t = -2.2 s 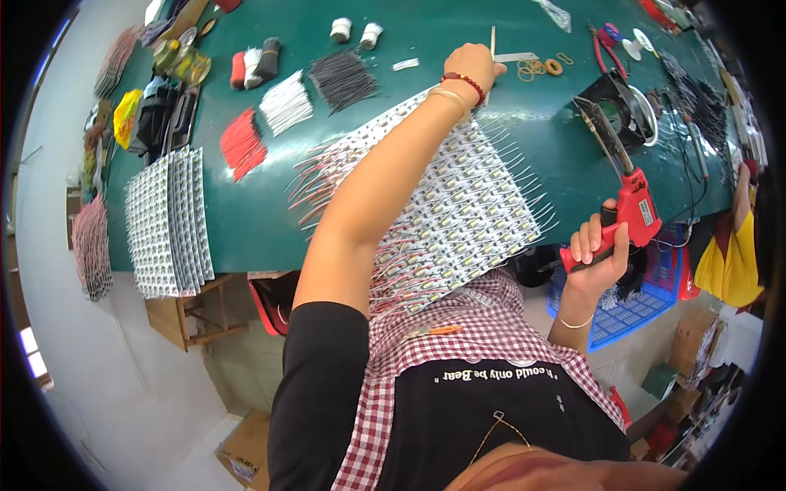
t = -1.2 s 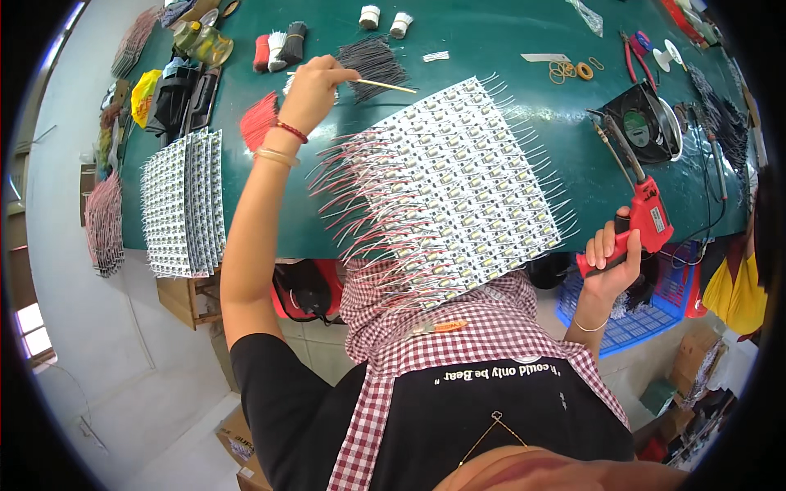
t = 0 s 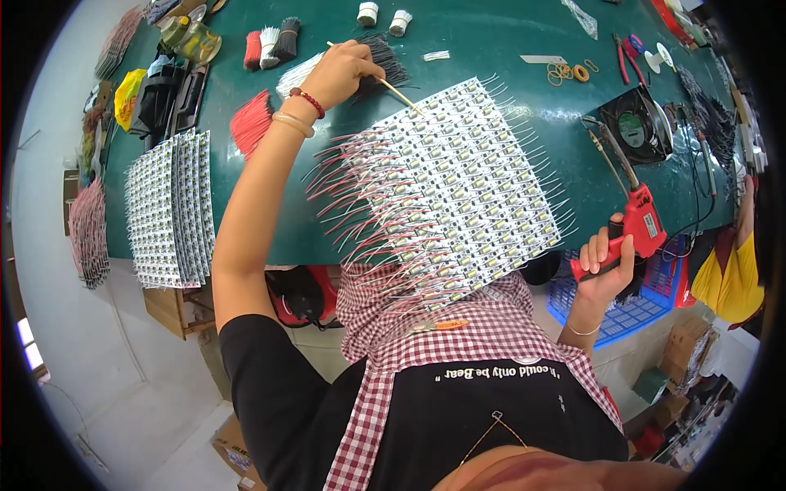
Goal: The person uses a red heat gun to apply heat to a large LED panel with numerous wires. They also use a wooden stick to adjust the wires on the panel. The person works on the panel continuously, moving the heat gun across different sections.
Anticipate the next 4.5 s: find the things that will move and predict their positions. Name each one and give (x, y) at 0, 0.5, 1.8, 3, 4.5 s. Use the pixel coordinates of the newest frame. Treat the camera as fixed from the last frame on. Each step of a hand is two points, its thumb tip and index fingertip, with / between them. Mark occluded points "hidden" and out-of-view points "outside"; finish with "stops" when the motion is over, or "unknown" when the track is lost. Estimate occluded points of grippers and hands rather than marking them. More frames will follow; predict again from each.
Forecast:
thin wooden stick: (377, 79) (385, 77) (398, 92) (404, 101) (420, 124)
left hand: (359, 71)/(381, 74) (369, 68)/(389, 74) (387, 84)/(399, 88) (387, 84)/(401, 92) (400, 114)/(420, 122)

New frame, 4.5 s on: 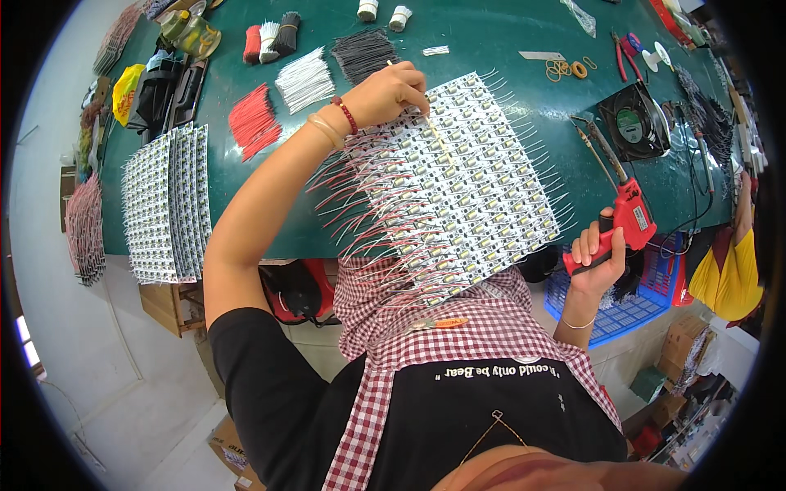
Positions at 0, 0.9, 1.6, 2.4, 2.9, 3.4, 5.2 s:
red soldering gun: (631, 214) (629, 214) (610, 203) (584, 196) (602, 202) (601, 210) (597, 208)
thin wooden stick: (425, 114) (409, 116) (400, 128) (374, 142) (393, 132) (412, 148) (414, 145)
left hand: (404, 104)/(425, 112) (391, 107)/(412, 115) (383, 116)/(400, 121) (356, 132)/(378, 135) (374, 125)/(390, 126) (396, 138)/(412, 140) (400, 131)/(408, 132)
right hand: (623, 227)/(606, 208) (621, 227)/(602, 208) (603, 220)/(582, 205) (579, 213)/(559, 202) (600, 221)/(576, 205) (597, 226)/(577, 211) (593, 223)/(573, 208)

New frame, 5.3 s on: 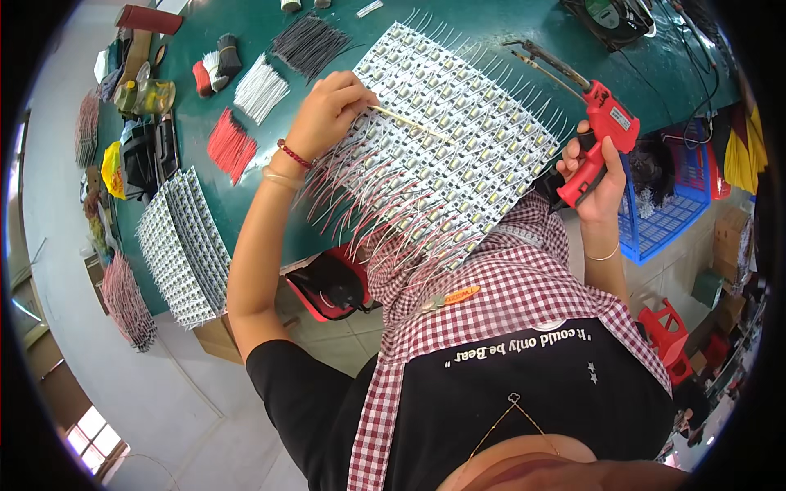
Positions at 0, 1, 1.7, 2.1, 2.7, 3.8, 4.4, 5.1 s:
red soldering gun: (610, 119) (609, 121) (608, 121) (602, 117) (601, 117) hidden (595, 117) (595, 120)
thin wooden stick: (379, 110) (382, 112) (410, 115) (416, 119) (425, 127) (417, 138) (418, 147) (422, 149)
left hand: (360, 103)/(369, 101) (370, 105)/(377, 104) (394, 104)/(395, 104) (400, 106)/(401, 108) (406, 114)/(410, 117) (402, 128)/(415, 132) (396, 136)/(412, 140) (389, 138)/(414, 143)

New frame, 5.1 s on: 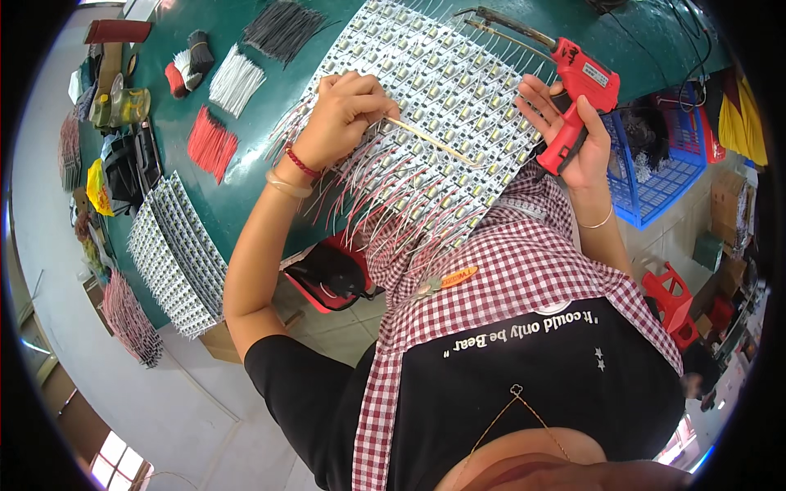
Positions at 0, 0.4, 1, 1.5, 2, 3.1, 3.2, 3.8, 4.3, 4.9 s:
red soldering gun: (586, 77) (586, 78) (608, 84) (606, 89) (608, 94) (604, 95) (604, 95) (586, 92) stops
thin wooden stick: (400, 124) (393, 146) (421, 122) (422, 128) (425, 127) (441, 137) (446, 138) (441, 159) (442, 157) (426, 173)
left hand: (363, 117)/(391, 119) (363, 133)/(386, 138) (392, 114)/(413, 116) (398, 117)/(415, 121) (399, 117)/(416, 121) (415, 128)/(434, 131) (420, 130)/(440, 134) (401, 147)/(432, 151) (400, 146)/(435, 150) (385, 161)/(419, 167)

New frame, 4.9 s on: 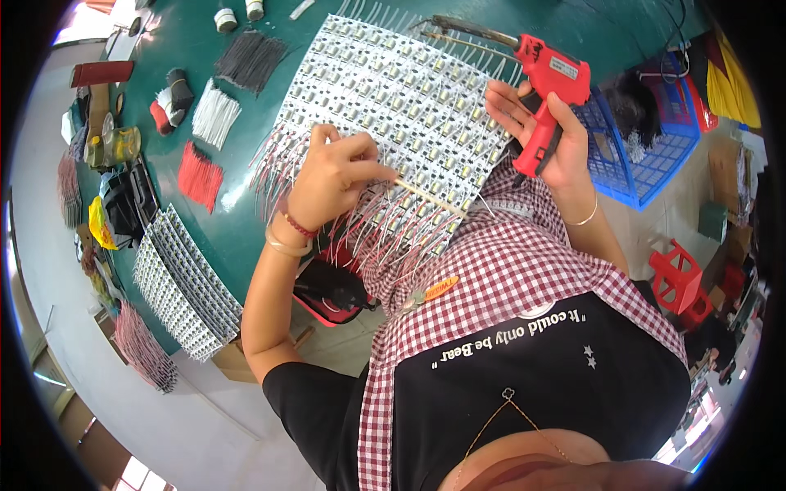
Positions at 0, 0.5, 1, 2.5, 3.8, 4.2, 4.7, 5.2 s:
red soldering gun: (554, 74) (559, 74) (616, 87) (548, 67) hidden (555, 71) stops
thin wooden stick: (398, 182) (275, 50) outside hidden hidden hidden hidden hidden
white LED panel with wires: (392, 124) (392, 124) (392, 124) (382, 112) stops
left hand: (357, 175)/(390, 177) (253, 77)/(262, 64) outside (470, 245)/(445, 202) (470, 219)/(423, 172) (458, 205)/(406, 161) (455, 193)/(395, 155) (432, 193)/(386, 156)
right hand: (556, 93)/(525, 90) (563, 96)/(533, 88) (617, 108)/(590, 89) (550, 90)/(519, 82) unknown

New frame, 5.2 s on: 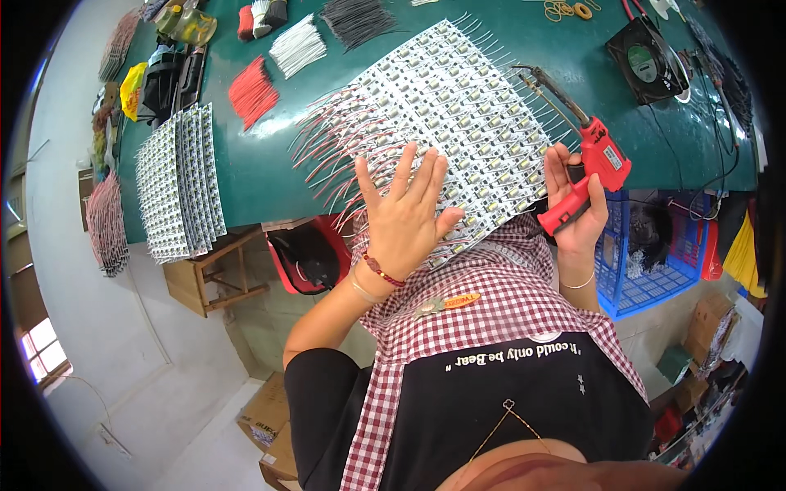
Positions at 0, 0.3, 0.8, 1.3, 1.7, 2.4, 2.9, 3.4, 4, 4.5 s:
red soldering gun: (604, 156) (603, 155) (608, 158) (612, 160) (615, 160) (619, 162) (619, 163) (621, 161) (620, 160) hidden
left hand: (464, 207)/(438, 160) (456, 188)/(430, 146) (463, 193)/(433, 145) (457, 189)/(422, 141) (435, 184)/(411, 149) (431, 173)/(405, 133) (425, 159)/(407, 119) (420, 146)/(398, 109) (415, 135)/(393, 100) (413, 124)/(385, 88)
right hand: (596, 177)/(575, 159) (598, 177)/(575, 160) (601, 179)/(579, 161) (607, 182)/(584, 162) (609, 184)/(587, 165) (612, 185)/(590, 166) stops

